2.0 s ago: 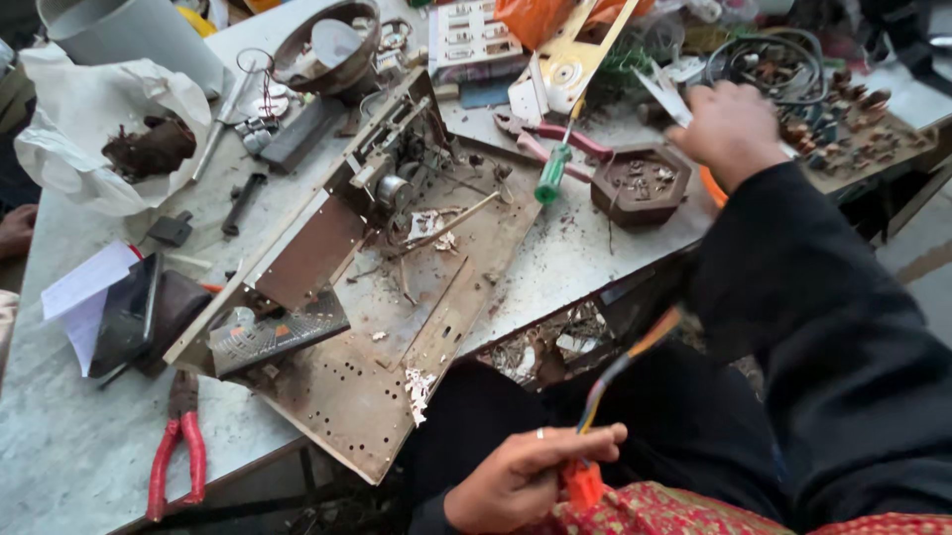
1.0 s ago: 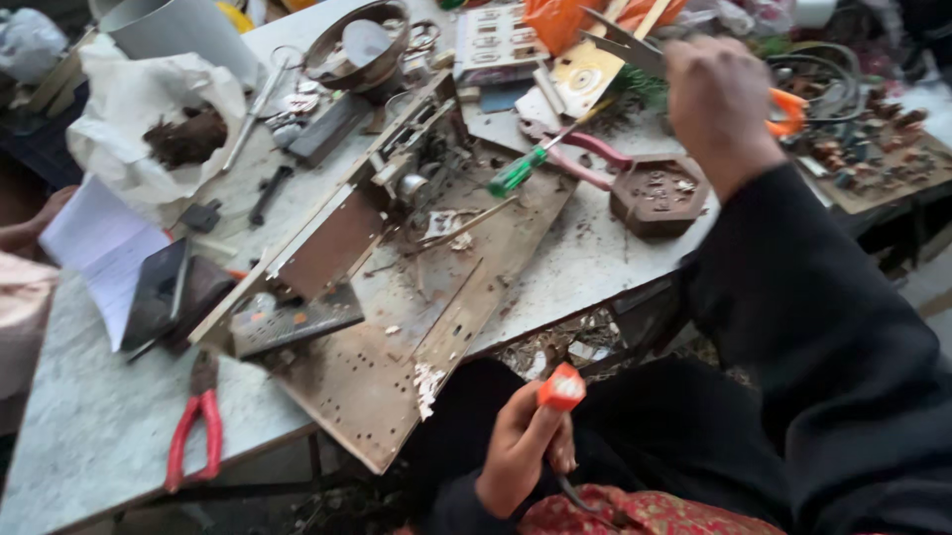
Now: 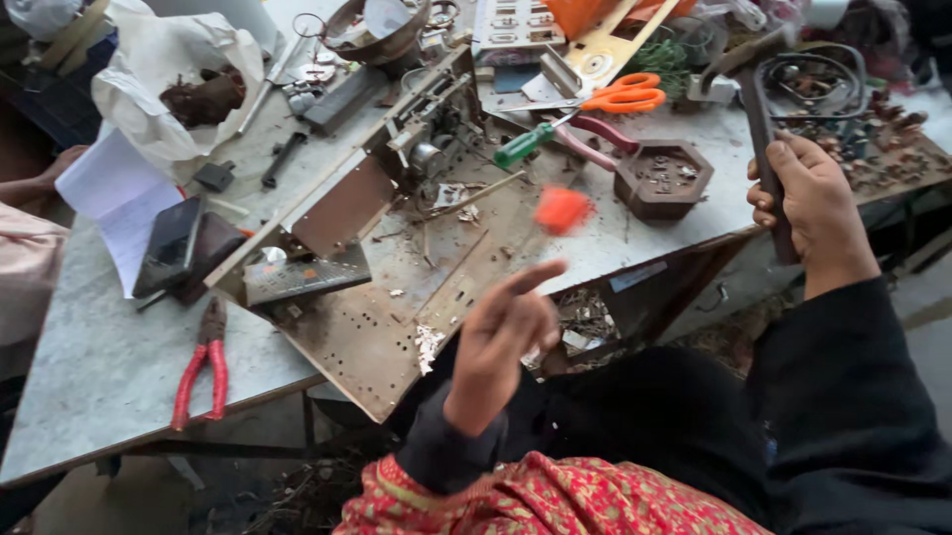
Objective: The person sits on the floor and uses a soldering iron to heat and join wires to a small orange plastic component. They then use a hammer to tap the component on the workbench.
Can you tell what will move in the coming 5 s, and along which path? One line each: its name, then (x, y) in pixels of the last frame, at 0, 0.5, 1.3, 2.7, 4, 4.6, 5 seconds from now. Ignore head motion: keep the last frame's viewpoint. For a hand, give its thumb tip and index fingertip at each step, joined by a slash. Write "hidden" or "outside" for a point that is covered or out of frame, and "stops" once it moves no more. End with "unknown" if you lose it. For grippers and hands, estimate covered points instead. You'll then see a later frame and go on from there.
orange plastic connector with wires: (561, 211) (689, 186) (671, 184) (672, 184) (672, 180) (667, 170) (668, 172)
claw hammer: (763, 131) (812, 218) (753, 241) (835, 178) (806, 184) (744, 198) (736, 279)
left hand: (532, 299)/(560, 265) (638, 201)/(638, 191) (626, 207)/(616, 204) (631, 208)/(622, 205) (632, 210)/(620, 207) (627, 200)/(618, 196) (628, 203)/(618, 198)
right hand: (774, 146)/(760, 145) (789, 261)/(801, 221) (756, 272)/(747, 245) (798, 243)/(791, 234) (786, 246)/(814, 185) (736, 270)/(762, 208) (742, 344)/(762, 277)

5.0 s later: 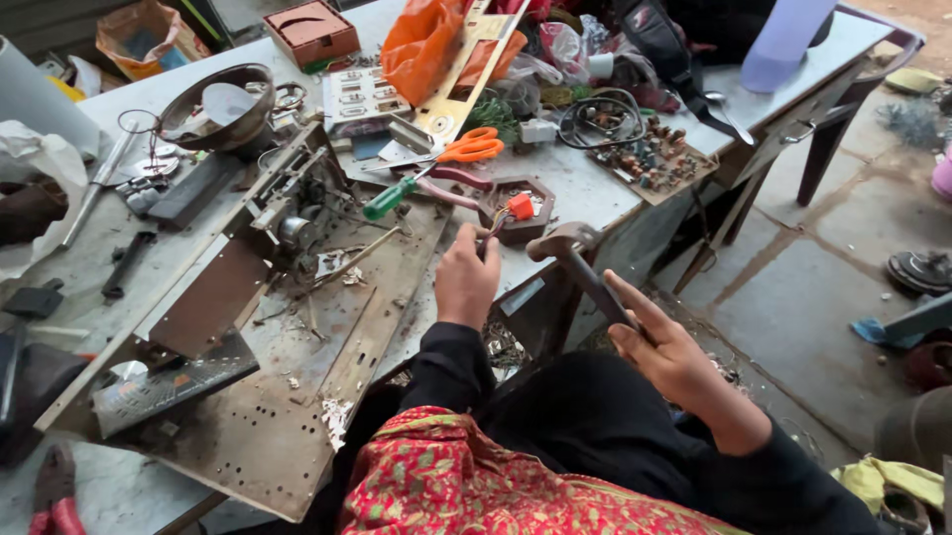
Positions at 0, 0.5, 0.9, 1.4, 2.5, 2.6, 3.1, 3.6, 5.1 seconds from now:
claw hammer: (592, 282) (601, 297) (603, 296) (599, 301) (599, 299) (598, 300) (598, 299) (593, 304) (587, 310)
right hand: (613, 335)/(610, 276) (624, 344)/(628, 272) (626, 344)/(631, 271) (624, 347)/(628, 275) (624, 350)/(623, 280) (623, 350)/(622, 281) (621, 349)/(620, 280) (618, 352)/(617, 283) (613, 354)/(610, 286)

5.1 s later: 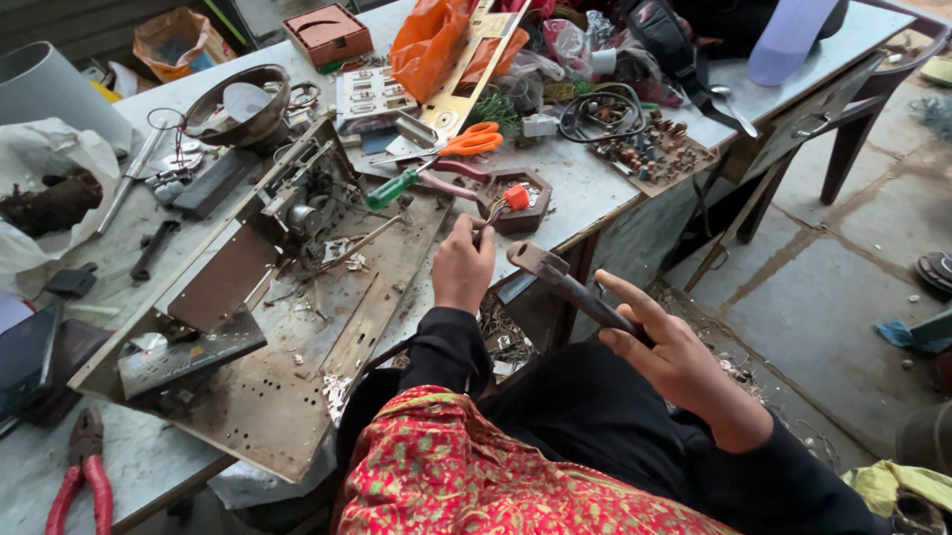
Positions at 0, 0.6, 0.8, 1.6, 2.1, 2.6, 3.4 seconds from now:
claw hammer: (580, 296) (577, 296) (575, 295) (583, 252) (554, 207) (548, 214) (623, 144)
right hand: (605, 338)/(602, 272) (600, 339)/(599, 273) (599, 338)/(598, 272) (600, 295)/(600, 244) (572, 246)/(573, 199) (563, 253)/(560, 208) (603, 234)/(605, 211)

